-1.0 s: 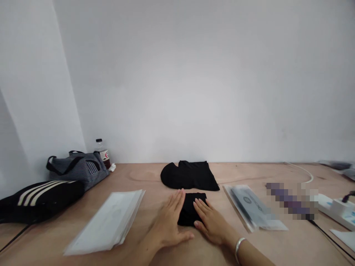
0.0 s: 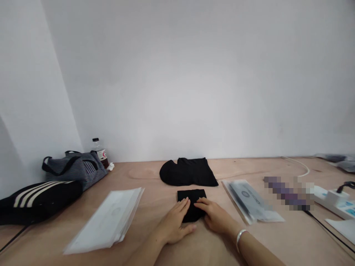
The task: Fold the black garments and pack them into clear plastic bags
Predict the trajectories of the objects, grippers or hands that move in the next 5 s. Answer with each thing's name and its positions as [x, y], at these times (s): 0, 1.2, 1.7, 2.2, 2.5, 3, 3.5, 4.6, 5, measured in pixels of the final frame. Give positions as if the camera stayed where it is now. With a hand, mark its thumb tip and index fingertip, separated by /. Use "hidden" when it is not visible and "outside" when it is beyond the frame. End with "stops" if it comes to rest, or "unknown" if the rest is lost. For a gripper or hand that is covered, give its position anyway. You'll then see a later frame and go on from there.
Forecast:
black balaclava: [191, 205] [191, 216] [190, 217] [202, 214] [204, 214] [206, 209] [204, 211] [195, 235] [198, 235]
clear plastic zip bag: [105, 219] [105, 219] [105, 219] [104, 220] [104, 218] [173, 217] [176, 219] [180, 210] [183, 211]
left hand: [194, 229]/[190, 200] [190, 213]/[189, 197] [188, 211]/[187, 197] [131, 202]/[127, 200] [131, 200]/[131, 199] [186, 202]/[188, 207] [190, 210]/[191, 210] [193, 212]/[198, 212] [199, 236]/[195, 210]
right hand: [209, 217]/[193, 205] [193, 217]/[191, 199] [193, 216]/[190, 199] [203, 207]/[210, 206] [197, 214]/[201, 204] [199, 228]/[194, 204] [197, 208]/[193, 199] [196, 216]/[195, 210] [206, 246]/[194, 207]

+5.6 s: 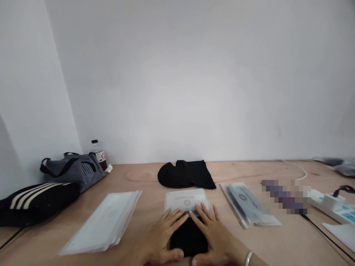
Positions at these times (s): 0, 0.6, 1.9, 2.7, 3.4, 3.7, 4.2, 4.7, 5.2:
black balaclava: [187, 235] [187, 226] [188, 221] [188, 219] [189, 218] [189, 213] [187, 210] [188, 208] [189, 206]
left hand: [184, 258]/[188, 217] [181, 238]/[187, 213] [184, 227]/[188, 210] [185, 222]/[189, 211] [184, 227]/[189, 211] [183, 224]/[187, 206] [171, 239]/[176, 210] [164, 221]/[171, 220] [164, 219]/[166, 227]
right hand: outside/[190, 213] [192, 246]/[188, 208] [198, 228]/[192, 208] [196, 222]/[190, 210] [200, 234]/[193, 210] [199, 225]/[193, 207] [191, 237]/[184, 215] [178, 222]/[174, 211] [169, 221]/[171, 226]

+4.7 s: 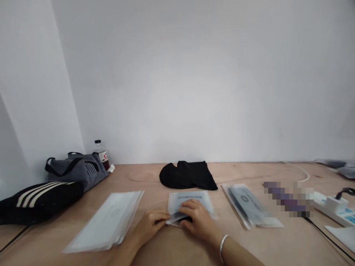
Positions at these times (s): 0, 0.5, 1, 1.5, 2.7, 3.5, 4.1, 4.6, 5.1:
black balaclava: [190, 208] [191, 207] [192, 210] [193, 210] [192, 208] [247, 201] [251, 200] stops
clear plastic zip bag: [190, 207] [191, 205] [192, 208] [193, 209] [192, 206] [247, 201] [252, 200] stops
left hand: [167, 221]/[173, 220] [166, 219]/[168, 226] [168, 219]/[169, 227] [185, 210]/[188, 200] unknown
right hand: [181, 222]/[176, 211] [171, 221]/[174, 226] [215, 221]/[219, 230] [201, 211]/[197, 200] [193, 220]/[181, 213] [224, 196]/[220, 186] [201, 196]/[202, 188] [202, 195]/[203, 188] [211, 191]/[204, 190]

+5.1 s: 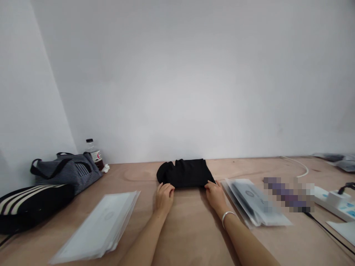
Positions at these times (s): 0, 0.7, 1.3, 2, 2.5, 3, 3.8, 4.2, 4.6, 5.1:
black balaclava: [186, 174] [186, 230] [187, 229] [188, 232] [186, 233] [186, 234] [187, 211] [185, 212] [186, 217] [185, 219]
left hand: [172, 190]/[176, 189] outside unknown
right hand: [210, 189]/[203, 189] outside/[216, 246] [199, 232]/[198, 206] [205, 238]/[197, 220] outside/[208, 256] [248, 251]/[235, 255] [213, 197]/[207, 193] [193, 215]/[195, 199] [196, 225]/[196, 205] [175, 216]/[178, 200]

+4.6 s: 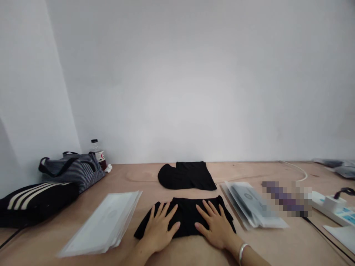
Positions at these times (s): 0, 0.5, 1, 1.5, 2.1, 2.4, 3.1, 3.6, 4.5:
black balaclava: [186, 216] [186, 218] [189, 218] [192, 217] [200, 216] [201, 216] [199, 216] [198, 216] [184, 216]
left hand: [179, 223]/[177, 206] [164, 208]/[163, 200] [157, 220]/[150, 210] [160, 205]/[162, 200] [198, 217]/[196, 200] [207, 228]/[197, 205] [182, 245]/[168, 208] [182, 248]/[170, 209] [180, 257]/[166, 213]
right hand: [196, 225]/[196, 206] [176, 215]/[179, 200] [173, 215]/[179, 201] [174, 215]/[178, 202] [208, 210]/[207, 199] [207, 211]/[206, 200] [206, 211]/[206, 200] [218, 212]/[211, 198] [187, 207]/[185, 190]

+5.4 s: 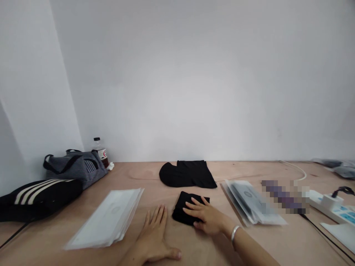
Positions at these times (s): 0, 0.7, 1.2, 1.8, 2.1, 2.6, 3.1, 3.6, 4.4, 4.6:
black balaclava: [190, 208] [191, 210] [191, 211] [190, 211] [190, 210] [192, 214] [191, 217] [190, 217] [200, 212] [203, 212]
right hand: [196, 227]/[183, 210] [195, 229]/[184, 215] [197, 231]/[193, 206] [205, 227]/[192, 209] [208, 221]/[195, 207] [202, 197]/[199, 191] [200, 202]/[197, 197] unknown

